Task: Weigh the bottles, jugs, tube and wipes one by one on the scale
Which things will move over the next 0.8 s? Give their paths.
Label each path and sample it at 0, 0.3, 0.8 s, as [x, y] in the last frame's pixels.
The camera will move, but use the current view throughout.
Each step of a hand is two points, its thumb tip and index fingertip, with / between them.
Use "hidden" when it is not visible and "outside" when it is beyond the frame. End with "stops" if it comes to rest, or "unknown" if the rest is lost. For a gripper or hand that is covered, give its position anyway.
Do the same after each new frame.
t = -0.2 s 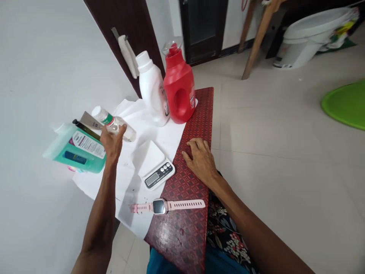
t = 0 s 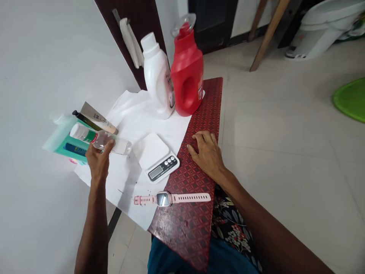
clear plastic bottle with white cap and green label: [102, 140] [122, 139] [133, 139]
left hand: [114, 139]/[107, 135] [137, 145]/[130, 137] [142, 149]/[127, 132]

